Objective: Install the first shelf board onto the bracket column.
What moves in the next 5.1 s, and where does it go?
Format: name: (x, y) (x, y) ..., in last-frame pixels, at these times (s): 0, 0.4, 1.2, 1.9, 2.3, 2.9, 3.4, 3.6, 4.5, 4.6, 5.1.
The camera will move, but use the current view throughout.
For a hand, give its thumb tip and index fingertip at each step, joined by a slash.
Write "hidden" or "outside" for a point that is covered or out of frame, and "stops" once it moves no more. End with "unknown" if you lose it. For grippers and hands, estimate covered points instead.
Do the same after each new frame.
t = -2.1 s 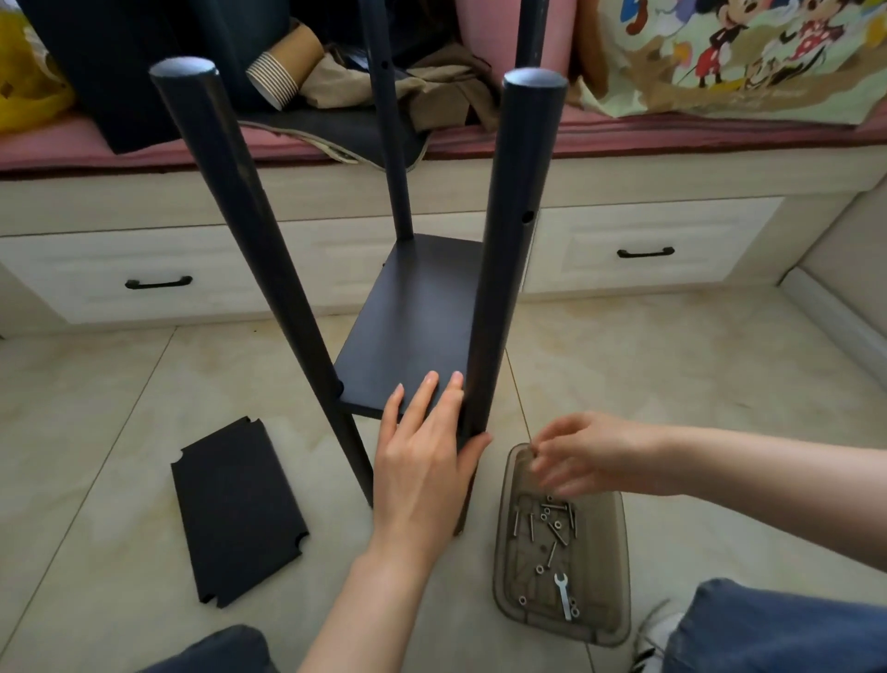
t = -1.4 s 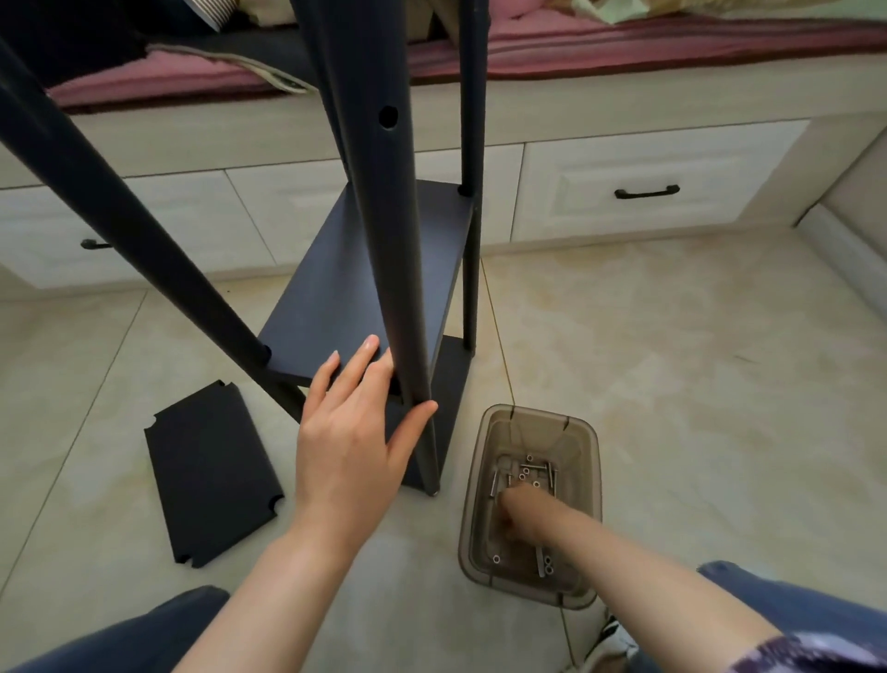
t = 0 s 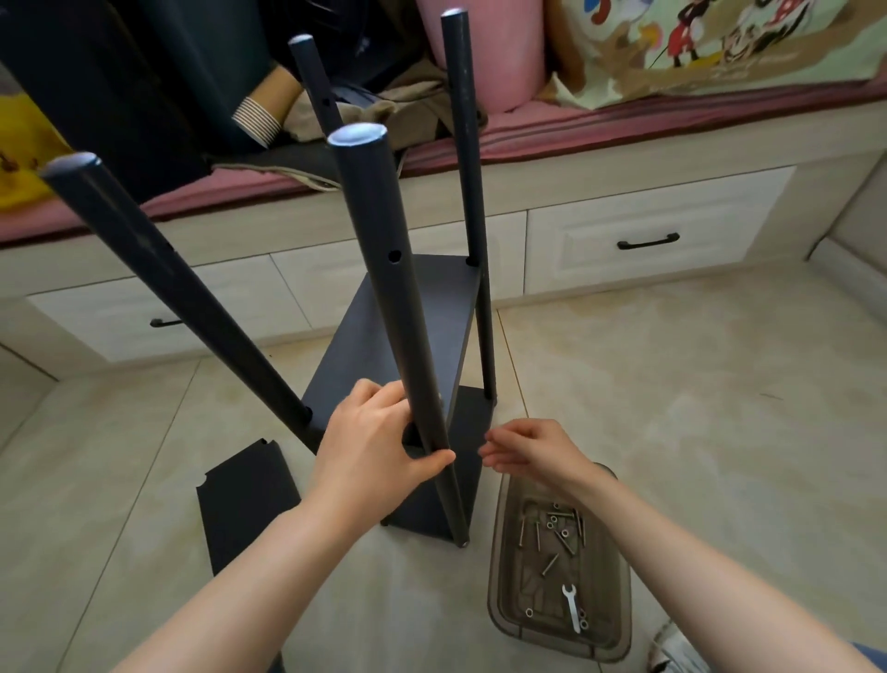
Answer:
black shelf rack with four poles: (399, 344) (393, 340) (288, 324) (259, 422) (268, 456) (273, 450) stops
small metal nut: (485, 441) hidden hidden hidden (296, 476) (302, 478) (316, 485) (319, 483) hidden hidden hidden
left hand: (459, 448)/(441, 401) (451, 434)/(444, 376) (256, 393)/(265, 350) (245, 490)/(238, 457) (264, 528)/(263, 512) (269, 519)/(225, 541) (279, 520)/(295, 468) stops
right hand: (492, 431)/(483, 438) (447, 400)/(434, 419) (309, 391)/(311, 406) (288, 442)/(301, 443) (290, 476)/(310, 477) (296, 476)/(317, 480) (311, 485)/(325, 487) (312, 482)/(323, 487) (292, 508)/(284, 510) stops

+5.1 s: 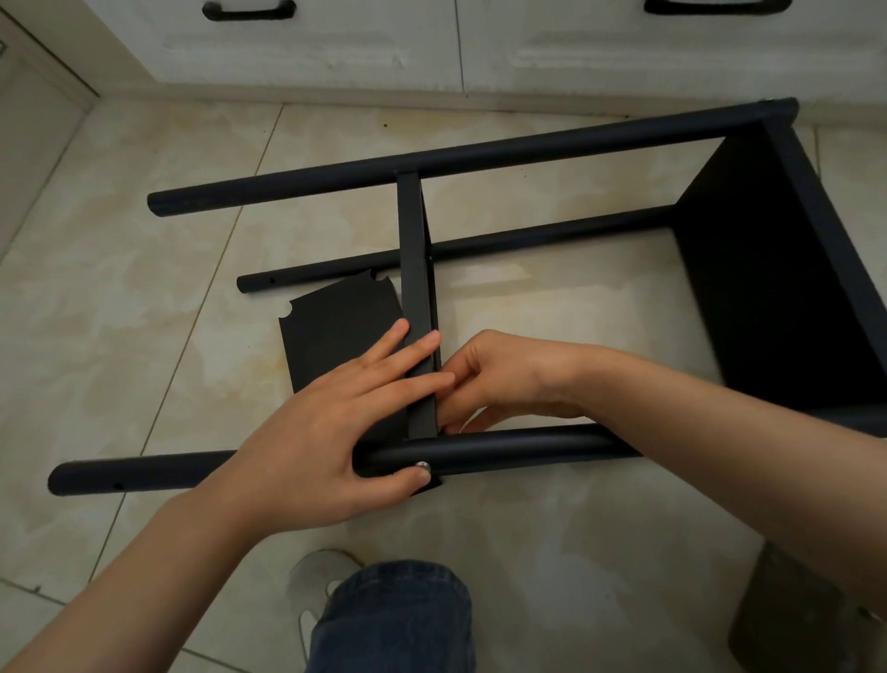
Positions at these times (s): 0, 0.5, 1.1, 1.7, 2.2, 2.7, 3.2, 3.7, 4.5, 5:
left hand: (432, 471)/(458, 367) (432, 470)/(454, 359) (433, 472)/(445, 348) (431, 469)/(445, 350) (432, 471)/(445, 351) (431, 474)/(445, 354) stops
right hand: (436, 420)/(425, 423) (436, 431)/(425, 430) (432, 431)/(437, 440) (433, 431)/(439, 438) (435, 432)/(438, 438) (435, 432)/(439, 441) (432, 435)/(436, 444) (427, 437)/(429, 448) stops

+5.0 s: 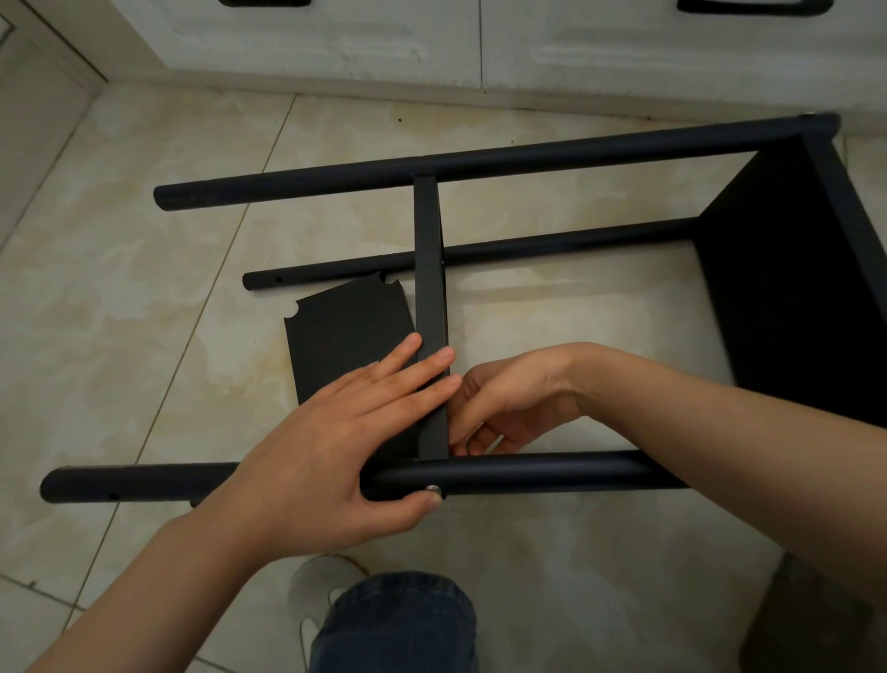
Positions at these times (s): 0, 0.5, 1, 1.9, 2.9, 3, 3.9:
black shelf rack with four poles: (431, 319) (431, 320) (431, 320) (430, 322) (428, 321) (427, 323) (425, 339)
left hand: (442, 490)/(461, 368) (441, 494)/(460, 369) (442, 493)/(460, 371) (441, 496)/(460, 371) (440, 499)/(462, 373) (441, 498)/(460, 374) (304, 473)/(324, 461)
right hand: (442, 447)/(443, 460) (439, 443)/(436, 458) (436, 445)/(421, 449) (436, 449)/(423, 455) (447, 445)/(452, 461) (447, 440)/(448, 466) (473, 477)/(449, 452)

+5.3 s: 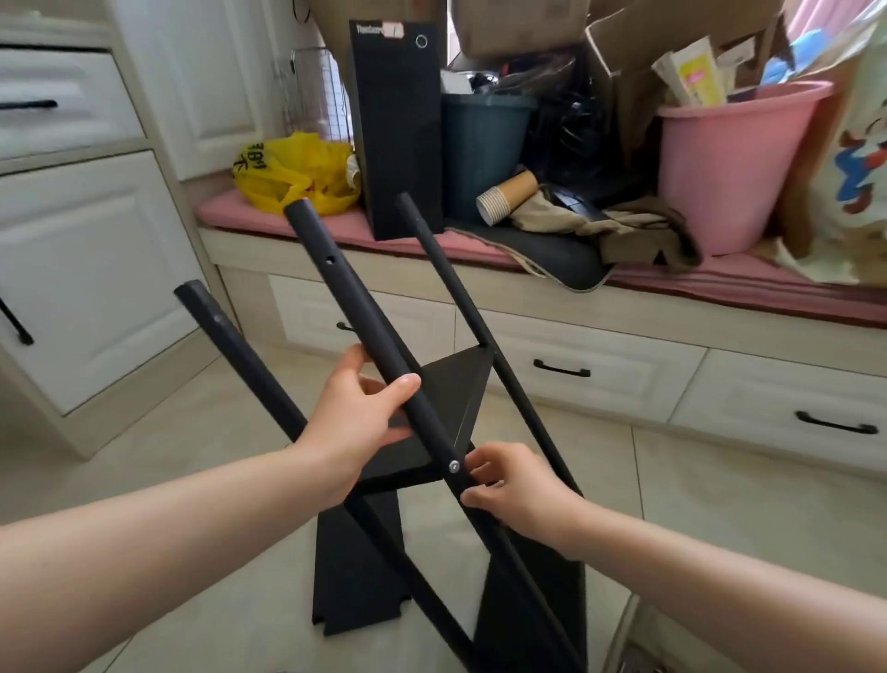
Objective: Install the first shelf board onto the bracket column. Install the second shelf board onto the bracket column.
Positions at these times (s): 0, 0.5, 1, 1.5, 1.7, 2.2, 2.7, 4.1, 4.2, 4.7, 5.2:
black shelf rack with four poles: (432, 413) (517, 449) (528, 446) (542, 445) (540, 442) (550, 439) (571, 457) (549, 474) (545, 475) stops
left hand: (415, 370)/(396, 347) (549, 451)/(536, 421) (609, 498)/(600, 459) (483, 535)/(453, 554) (464, 492)/(441, 479) (485, 475)/(494, 449) (604, 541)/(602, 495) (597, 565)/(582, 585) (598, 565)/(593, 586) (591, 568)/(596, 596) (588, 573)/(593, 593)
right hand: (461, 491)/(457, 470) (502, 538)/(517, 553) (554, 535)/(572, 559) (570, 544)/(572, 536) (572, 540)/(570, 527) (601, 530)/(600, 528) (690, 509)/(680, 479) (597, 596)/(598, 565) (598, 586)/(607, 582) stops

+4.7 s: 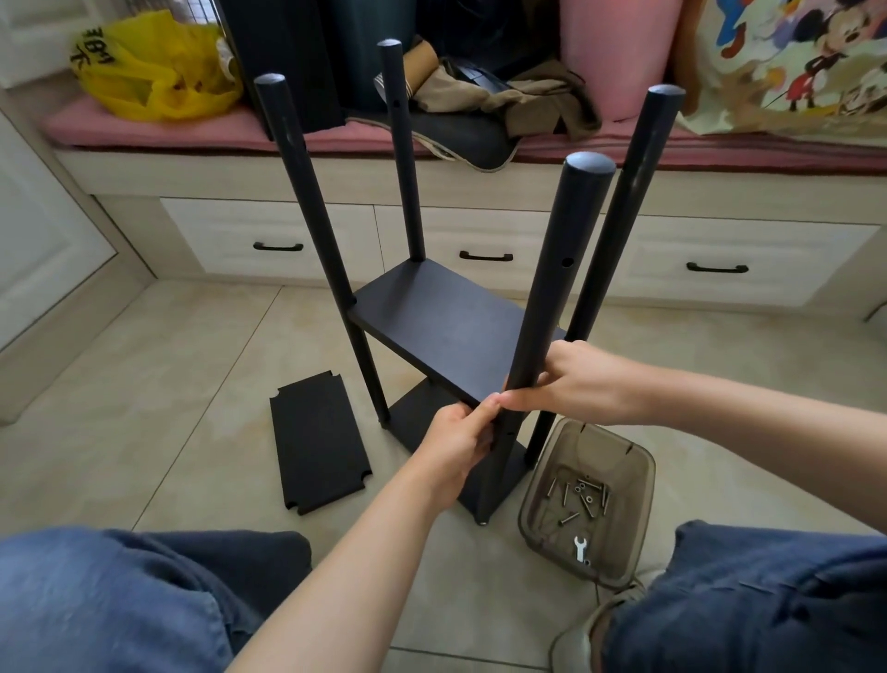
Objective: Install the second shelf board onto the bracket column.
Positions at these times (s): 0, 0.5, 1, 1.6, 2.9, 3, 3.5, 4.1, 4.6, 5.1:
black shelf rack with four poles: (449, 326) (449, 329) (459, 320) (476, 311) (490, 317) (489, 317) (472, 316) (462, 319) stops
long silver bolt: (567, 519) (567, 519) (567, 519) (567, 519) hidden hidden (571, 452) (551, 425) (552, 425) (549, 414)
left hand: (500, 395)/(507, 417) (497, 399)/(505, 415) (512, 385)/(519, 401) (531, 373)/(539, 377) (529, 380)/(530, 387) (530, 380)/(530, 386) (533, 379)/(543, 383) (532, 377)/(539, 396) stops
right hand: (492, 391)/(501, 395) (493, 392)/(500, 396) (514, 375)/(514, 378) (620, 466)/(620, 475) (573, 529)/(562, 525) (574, 521)/(564, 518) (570, 458)/(569, 458) (555, 442)/(559, 431) (557, 441)/(559, 434) (552, 420)/(554, 416)

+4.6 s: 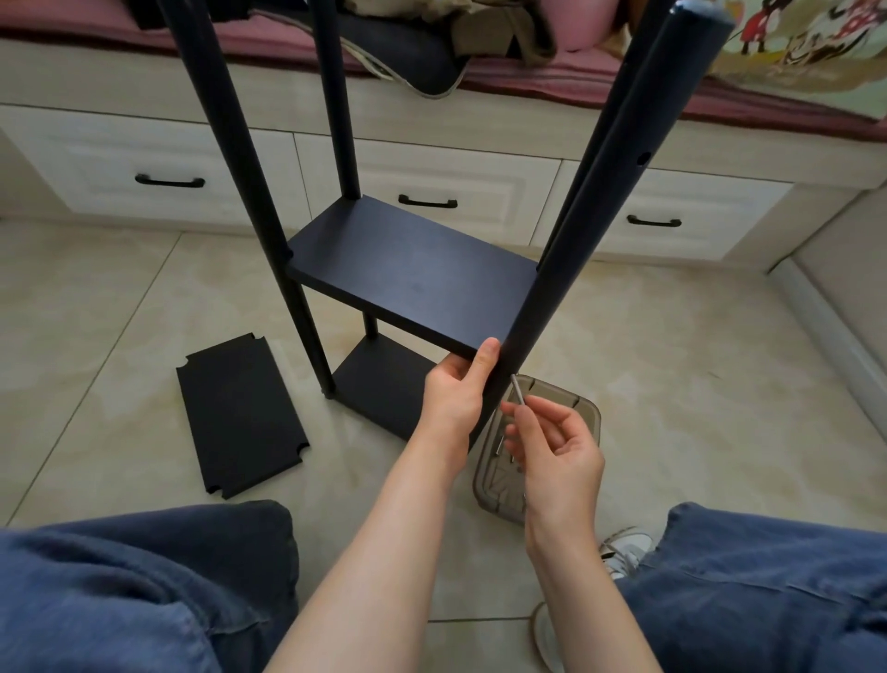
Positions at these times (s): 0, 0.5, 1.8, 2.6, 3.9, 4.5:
right hand: (522, 407)/(524, 399) (516, 385)/(518, 380) (515, 384)/(521, 385) (517, 384)/(515, 377) (513, 387)/(518, 380) (516, 384)/(521, 381)

